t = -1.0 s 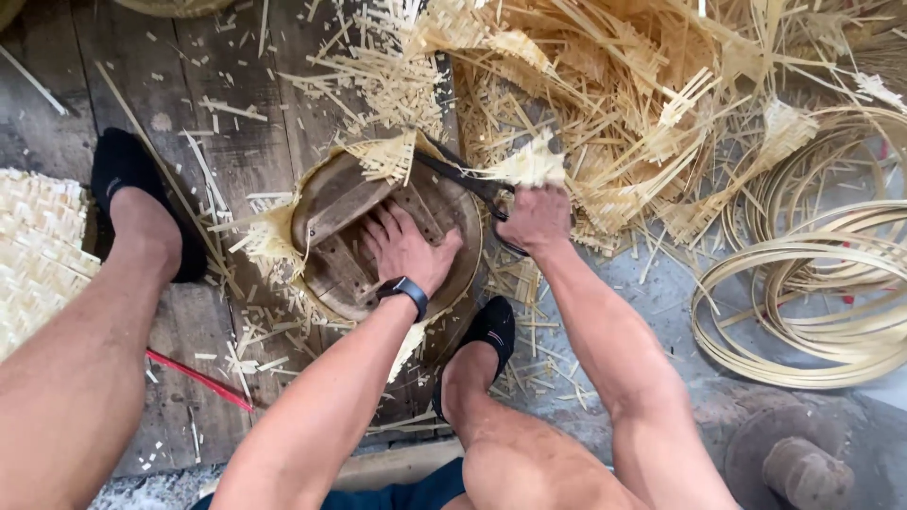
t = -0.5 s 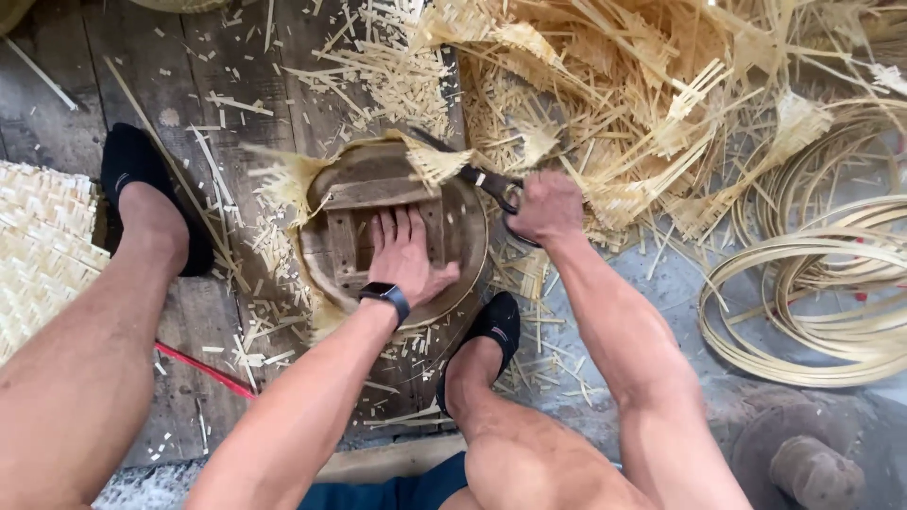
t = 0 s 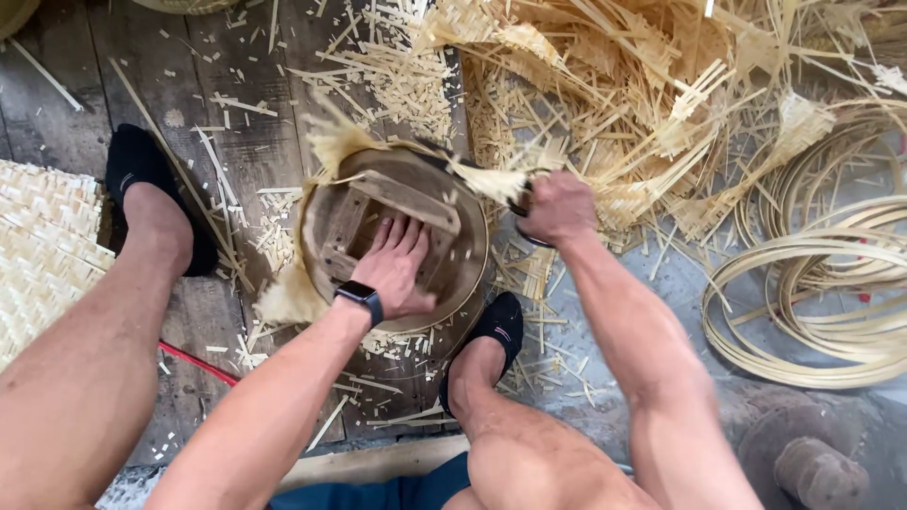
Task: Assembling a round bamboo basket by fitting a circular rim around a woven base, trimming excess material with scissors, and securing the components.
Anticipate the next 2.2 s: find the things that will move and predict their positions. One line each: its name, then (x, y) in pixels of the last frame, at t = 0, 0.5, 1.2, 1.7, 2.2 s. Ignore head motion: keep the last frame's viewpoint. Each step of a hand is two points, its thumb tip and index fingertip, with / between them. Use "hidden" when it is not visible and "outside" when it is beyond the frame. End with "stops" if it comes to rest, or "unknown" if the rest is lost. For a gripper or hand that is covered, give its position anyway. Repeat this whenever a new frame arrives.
large black scissors: (490, 186) (488, 189) (515, 184) (522, 193) (513, 191)
left hand: (433, 301)/(422, 221) (417, 317)/(431, 234) (456, 262)/(412, 186) (432, 291)/(436, 211) (441, 276)/(415, 210)
right hand: (520, 209)/(547, 196) (533, 208)/(548, 189) (545, 217)/(557, 209) (542, 209)/(549, 205) (549, 231)/(561, 194)

